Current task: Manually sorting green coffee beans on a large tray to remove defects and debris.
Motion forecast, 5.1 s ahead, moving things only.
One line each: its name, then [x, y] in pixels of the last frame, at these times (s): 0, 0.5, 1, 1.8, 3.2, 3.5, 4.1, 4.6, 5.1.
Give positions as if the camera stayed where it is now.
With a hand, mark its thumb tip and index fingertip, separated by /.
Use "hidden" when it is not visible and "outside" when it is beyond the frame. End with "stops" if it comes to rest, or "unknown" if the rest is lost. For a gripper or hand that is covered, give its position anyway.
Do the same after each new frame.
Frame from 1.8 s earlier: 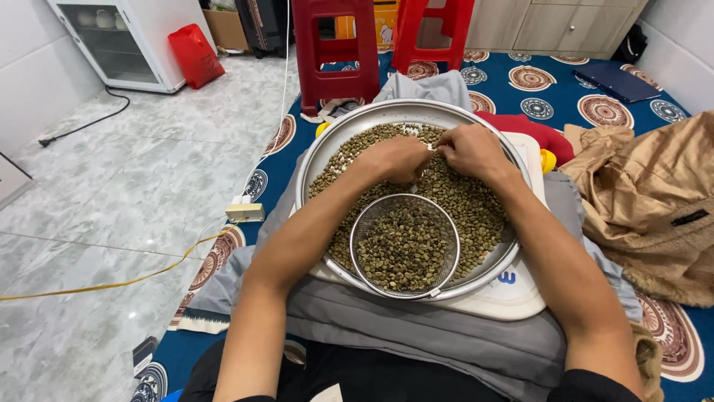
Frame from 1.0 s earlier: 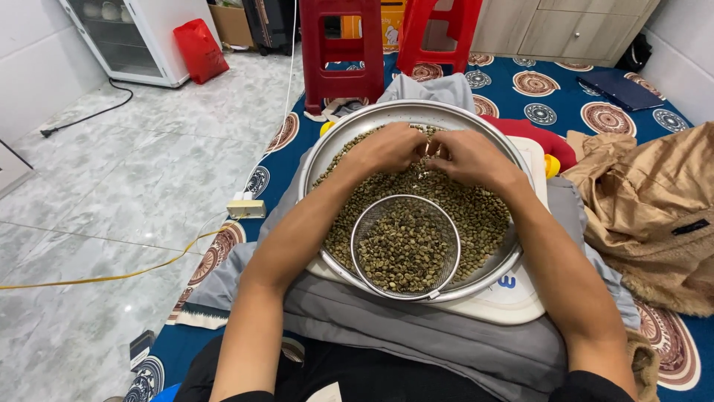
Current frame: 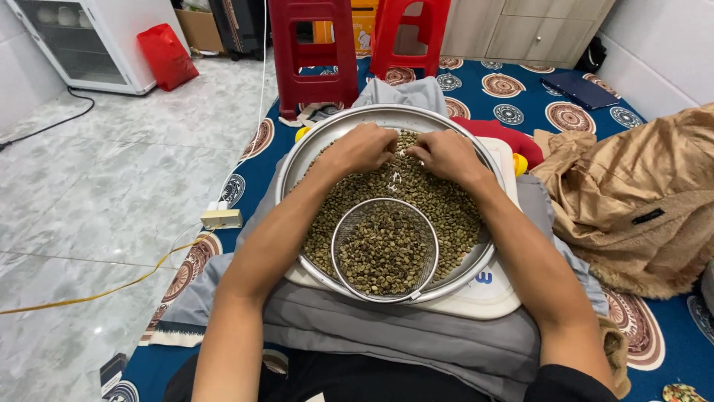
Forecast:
left hand: [391, 157]/[389, 151] [389, 145]/[385, 144] [386, 154]/[385, 155] [389, 166]/[391, 160] [376, 142]/[378, 136] [390, 154]/[389, 146] [384, 150]/[385, 150] [388, 151]/[387, 149] [385, 170]/[382, 162]
right hand: [413, 150]/[421, 156] [424, 155]/[423, 153] [426, 149]/[426, 153] [410, 178]/[406, 172] [421, 150]/[419, 151] [419, 156]/[418, 153] [414, 160]/[417, 160] [415, 161]/[414, 162] [417, 153]/[414, 155]

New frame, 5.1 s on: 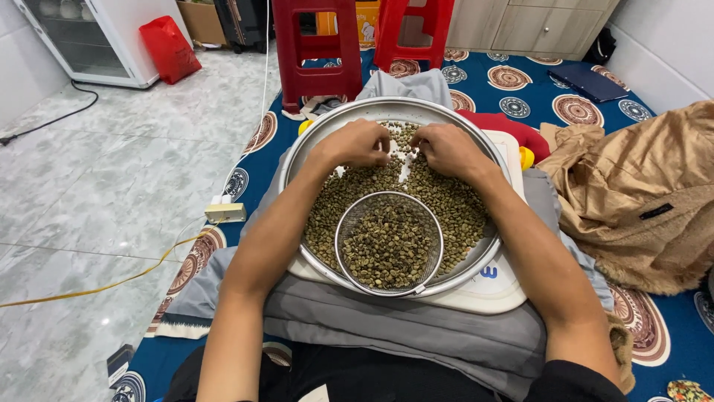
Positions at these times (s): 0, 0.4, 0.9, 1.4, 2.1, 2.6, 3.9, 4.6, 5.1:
loose green coffee beans: [400, 175] [400, 177] [387, 178] [397, 178] [399, 177] [401, 173] [420, 181] [401, 174] [402, 174]
left hand: [388, 162]/[385, 155] [388, 161]/[387, 158] [396, 150]/[401, 142] [397, 160]/[397, 159] [391, 155]/[392, 152] [392, 136]/[394, 135] [407, 187]/[411, 184] [385, 138]/[385, 138] [388, 138]/[393, 135]
right hand: [421, 145]/[417, 148] [409, 156]/[415, 156] [403, 193]/[391, 186] [410, 176]/[411, 174] [406, 165]/[406, 155] [424, 147]/[419, 144] [421, 143]/[417, 134] [426, 131]/[426, 136] [427, 128]/[422, 104]

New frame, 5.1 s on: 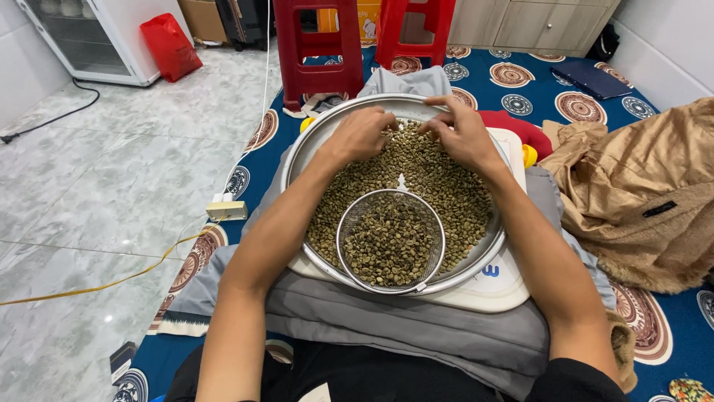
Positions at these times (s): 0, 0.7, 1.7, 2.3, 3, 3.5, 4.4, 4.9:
left hand: [388, 135]/[393, 132] [425, 154]/[423, 156] [367, 170]/[370, 158] [332, 212]/[345, 218] [381, 135]/[390, 133] [400, 155]/[401, 143] [370, 131]/[373, 131] [393, 152]/[396, 147]
right hand: [427, 124]/[422, 100] [436, 140]/[435, 135] [426, 152]/[429, 151] [461, 233]/[458, 244] [408, 143]/[409, 137] [421, 139]/[416, 134] [422, 135]/[420, 132] [412, 146]/[411, 137]

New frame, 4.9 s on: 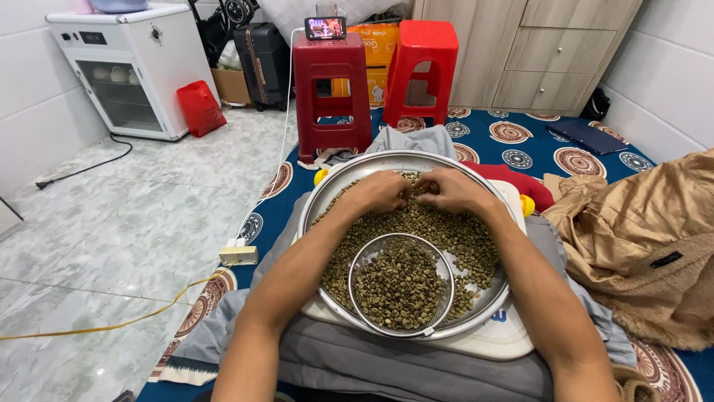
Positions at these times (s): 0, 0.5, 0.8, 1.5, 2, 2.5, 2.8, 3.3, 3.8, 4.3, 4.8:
loose green coffee beans: [407, 219] [406, 219] [415, 232] [408, 221] stops
left hand: [401, 204]/[404, 199] [399, 190]/[400, 192] [434, 228]/[437, 213] [395, 184]/[399, 185] [371, 198]/[372, 195] [369, 201]/[374, 199] [380, 195]/[386, 191] [373, 211]/[379, 203] [381, 191]/[385, 191] [395, 190]/[399, 190] [405, 190]/[407, 193]
right hand: [419, 199]/[417, 190] [425, 193]/[424, 193] [439, 182]/[427, 180] [432, 193]/[427, 190] [414, 196]/[410, 191] [423, 193]/[422, 192] [423, 193]/[421, 191] [416, 194]/[416, 196] [414, 205]/[415, 204] [422, 194]/[422, 190] [425, 191]/[425, 188]

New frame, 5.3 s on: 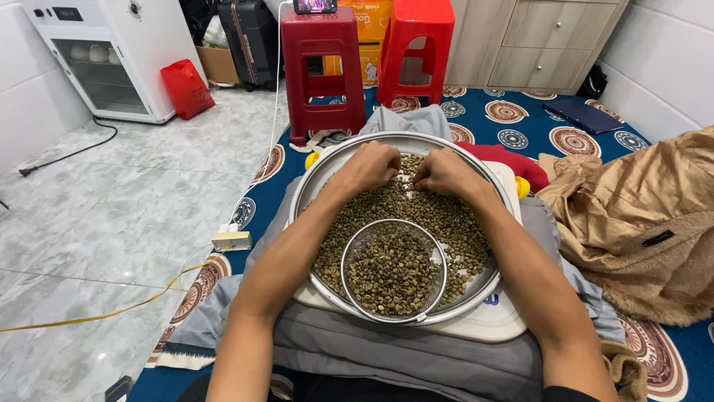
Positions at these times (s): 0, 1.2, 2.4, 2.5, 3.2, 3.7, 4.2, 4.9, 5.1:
left hand: [393, 173]/[397, 170] [402, 188]/[404, 185] [408, 190]/[408, 189] [404, 193]/[404, 193] [394, 179]/[396, 180] [390, 175]/[393, 176] [390, 172]/[391, 172] [387, 162]/[392, 161] [411, 173]/[413, 169]
right hand: [418, 187]/[412, 184] [418, 174]/[416, 172] [421, 176]/[422, 175] [416, 183]/[415, 177] [414, 190]/[410, 191] [409, 196]/[408, 196] [417, 178]/[419, 175] [397, 183]/[397, 176] [400, 190]/[402, 183]

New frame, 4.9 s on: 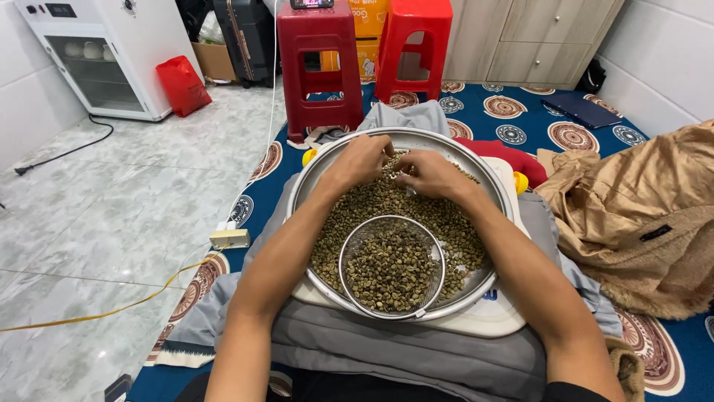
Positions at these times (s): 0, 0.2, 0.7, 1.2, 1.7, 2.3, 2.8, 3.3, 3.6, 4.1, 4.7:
loose green coffee beans: [398, 202] [398, 202] [426, 209] [398, 203] [401, 209] [401, 204] stops
left hand: [385, 159]/[390, 157] [409, 169]/[411, 165] [407, 242]/[404, 237] [392, 172]/[393, 172] [414, 201]/[408, 199] [406, 195]/[410, 173] [386, 153]/[383, 150] [389, 156]/[386, 155] [392, 162]/[392, 161] [394, 157]/[388, 153] [399, 182]/[388, 160]
right hand: [395, 180]/[395, 173] [398, 187]/[400, 179] [404, 182]/[404, 170] [406, 179]/[406, 176] [413, 167]/[416, 160] [427, 168]/[415, 142] [417, 174]/[415, 170] [416, 168]/[417, 168] [418, 167]/[416, 163] [417, 175]/[413, 173] [403, 178]/[401, 175]

